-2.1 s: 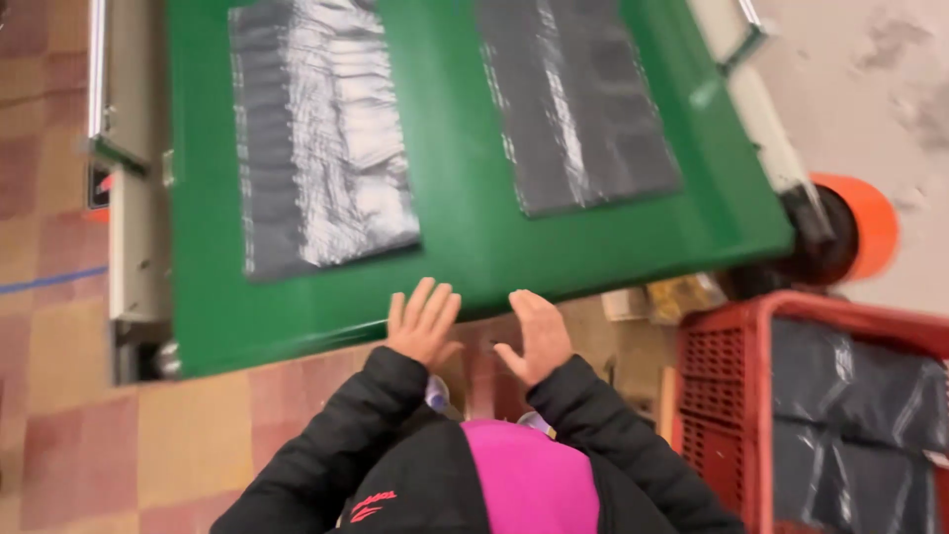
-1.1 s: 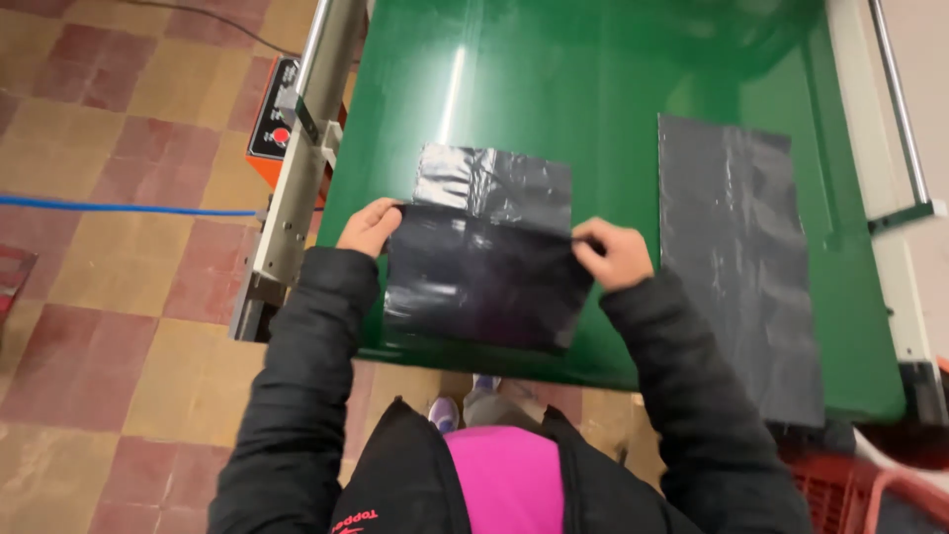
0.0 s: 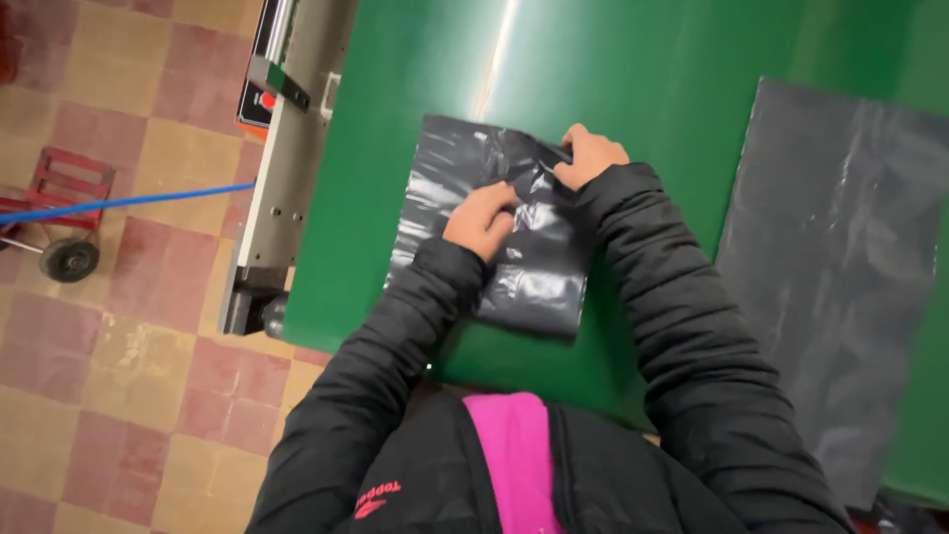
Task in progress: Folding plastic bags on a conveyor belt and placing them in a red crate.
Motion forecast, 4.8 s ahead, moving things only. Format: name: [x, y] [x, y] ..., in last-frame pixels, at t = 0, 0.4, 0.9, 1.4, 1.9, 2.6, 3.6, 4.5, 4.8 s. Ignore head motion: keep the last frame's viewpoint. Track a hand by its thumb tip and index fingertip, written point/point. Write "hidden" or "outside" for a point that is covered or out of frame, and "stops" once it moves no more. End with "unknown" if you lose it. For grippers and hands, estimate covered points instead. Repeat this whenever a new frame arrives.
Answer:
black plastic bag: [497, 230] [517, 269] [532, 307] [547, 317] [563, 356] [580, 236] stops
black plastic bag: [830, 289] [830, 289] [830, 289] [830, 289] [830, 289] [778, 296] [748, 238] [779, 250] [794, 257]
left hand: [512, 222]/[511, 199] [405, 194]/[456, 213] [449, 322]/[457, 308] [505, 265]/[502, 292] [561, 365]/[551, 333] [794, 405]/[794, 393] [751, 168]/[751, 135] [710, 236]/[684, 195] [719, 307]/[734, 293]
right hand: [563, 165]/[570, 151] [568, 317]/[565, 313] [557, 358]/[552, 333] [545, 359]/[544, 338] [602, 424]/[587, 409] [929, 448]/[935, 420] [840, 176]/[861, 157] [887, 314]/[891, 304] [891, 325]/[892, 311]

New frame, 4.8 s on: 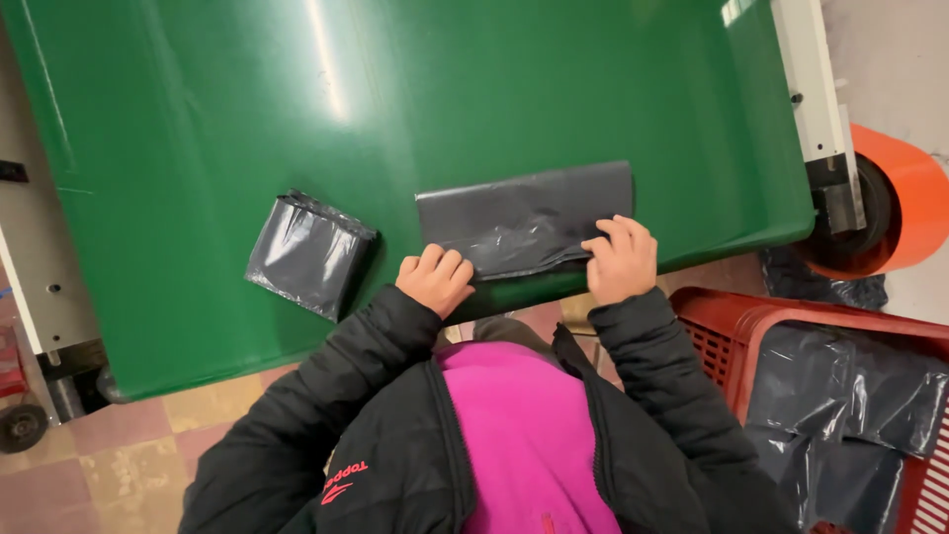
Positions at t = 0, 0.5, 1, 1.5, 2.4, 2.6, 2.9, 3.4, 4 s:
black plastic bag: [308, 257] [308, 257] [308, 257] [359, 260] [491, 305] [602, 371] [788, 408] [769, 384] hidden
black plastic bag: [526, 221] [564, 223] [579, 240] [366, 244] [503, 299] [618, 372] [799, 408] [781, 383] [743, 387]
left hand: [467, 285]/[464, 270] [519, 198]/[515, 228] [562, 213]/[545, 200] [326, 228]/[307, 224] [466, 297]/[481, 272] [606, 349]/[649, 332] [751, 415]/[856, 416] [710, 373]/[797, 393] [658, 388]/[715, 364]
right hand: [592, 258]/[584, 246] [557, 286]/[551, 271] [598, 270]/[596, 274] [411, 268]/[432, 230] [503, 312]/[542, 245] [620, 370]/[648, 345] [773, 419]/[797, 416] [733, 416]/[743, 420] [657, 413]/[677, 394]

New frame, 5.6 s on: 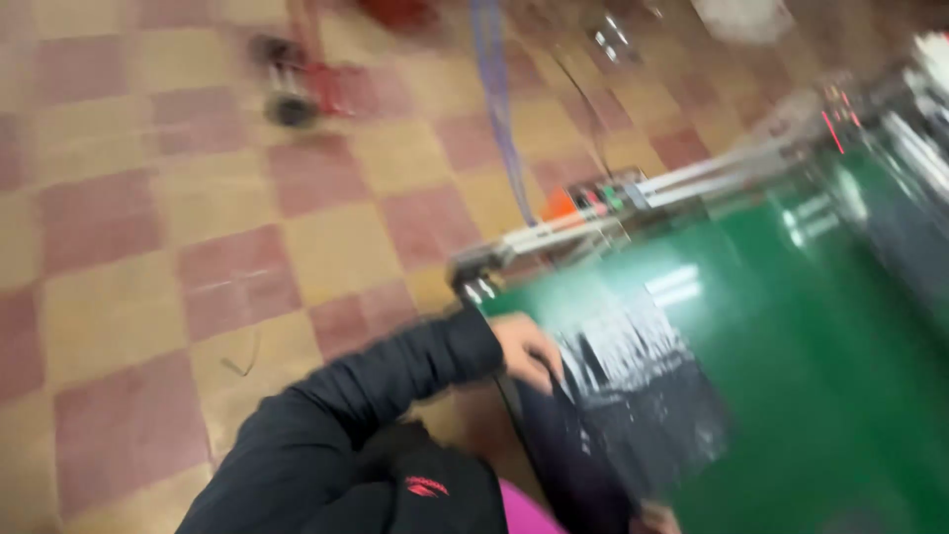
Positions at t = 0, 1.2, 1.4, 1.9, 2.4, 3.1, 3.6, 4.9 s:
black plastic bag: [623, 408] [583, 341] [603, 347] [594, 377] [568, 371] [550, 396] [551, 338] [551, 338]
left hand: [543, 383]/[555, 373] [641, 374]/[657, 356] [623, 289]/[630, 311] [582, 337]/[601, 297] [526, 357]/[531, 354] [603, 380]/[591, 364] outside [824, 431]/[815, 415]

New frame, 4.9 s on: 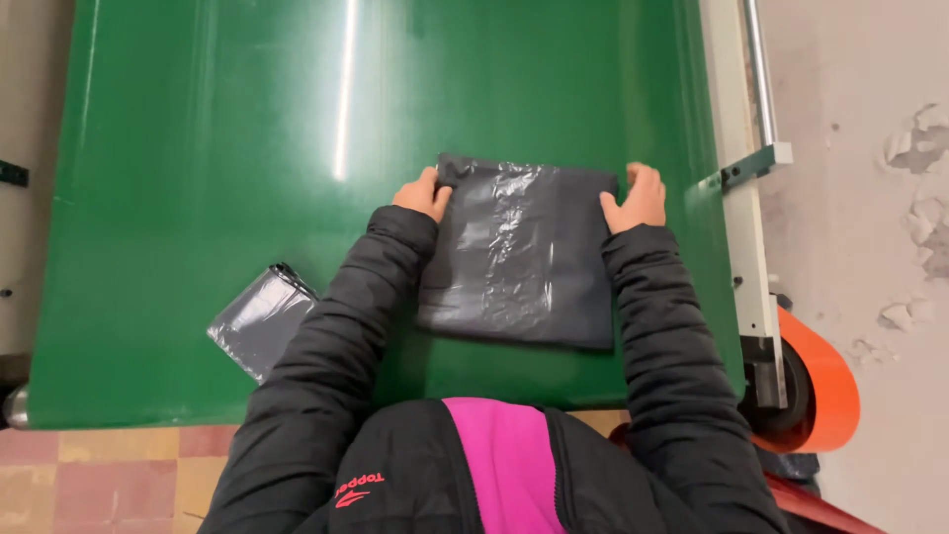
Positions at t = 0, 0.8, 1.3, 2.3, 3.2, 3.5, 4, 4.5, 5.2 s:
black plastic bag: [267, 322] [267, 322] [267, 322] [267, 322] [388, 255] [338, 270] [582, 430] [662, 425] [636, 411]
black plastic bag: [522, 252] [538, 255] [548, 281] [584, 326] [280, 276] [280, 287] outside outside [752, 518]
left hand: [446, 180]/[433, 174] [427, 198]/[471, 213] [472, 308]/[474, 301] [573, 293]/[559, 278] [296, 241]/[268, 217] [310, 252]/[291, 232] [661, 511]/[723, 518] [709, 518]/[790, 516] [685, 484]/[730, 491]
right hand: [609, 192]/[627, 175] [595, 291]/[594, 282] [569, 326]/[565, 299] [607, 327]/[613, 331] [345, 283]/[363, 257] [330, 293]/[375, 251] [657, 507]/[687, 503] [723, 507]/[742, 507] [702, 513]/[665, 521]

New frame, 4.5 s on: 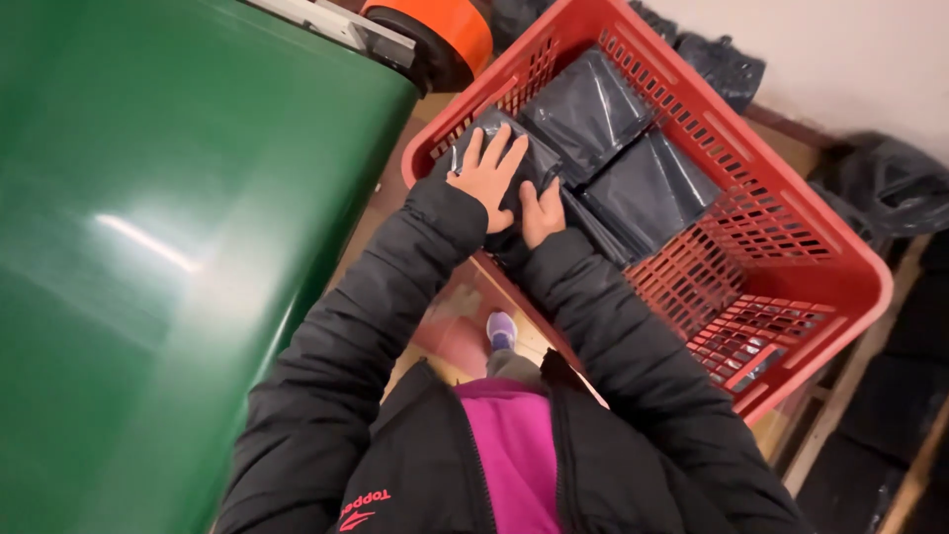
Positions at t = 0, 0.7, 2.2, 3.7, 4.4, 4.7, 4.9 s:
black plastic bag: [504, 175] [471, 200] hidden hidden hidden hidden hidden
black plastic bag: [506, 168] [465, 194] hidden hidden hidden hidden hidden
left hand: [505, 211]/[519, 136] [493, 209]/[504, 173] outside outside outside outside outside
right hand: [527, 181]/[542, 158] [526, 203]/[527, 238] [237, 476]/[221, 445] [45, 448]/[29, 441] [152, 532]/outside outside outside

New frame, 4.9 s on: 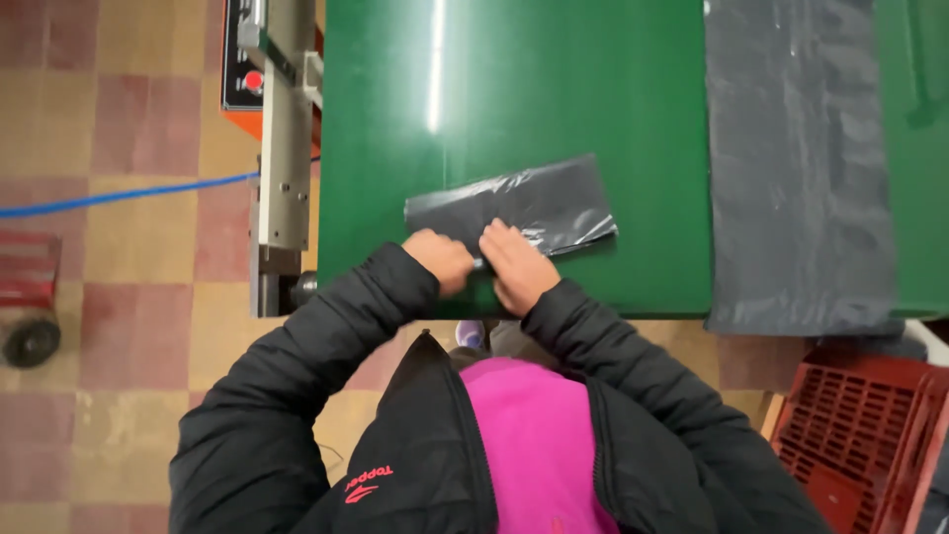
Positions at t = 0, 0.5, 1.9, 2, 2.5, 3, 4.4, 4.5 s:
black plastic bag: [512, 212] [544, 236] [511, 172] stops
black plastic bag: [801, 156] [801, 156] [757, 101] [741, 88] [739, 99] [759, 88] [800, 138] [812, 144]
left hand: [461, 266]/[457, 261] [506, 214]/[490, 215] [702, 18]/[701, 13] [678, 3]/outside [680, 5]/[661, 5] [638, 39]/[681, 54] [796, 101]/[771, 89] [816, 113]/[796, 101]
right hand: [508, 268]/[492, 237] [556, 267]/[551, 252] [867, 61]/[873, 30] [841, 32]/[849, 4] [795, 20]/outside [874, 62]/[873, 44] [809, 169]/[819, 178] [822, 175]/[833, 177]

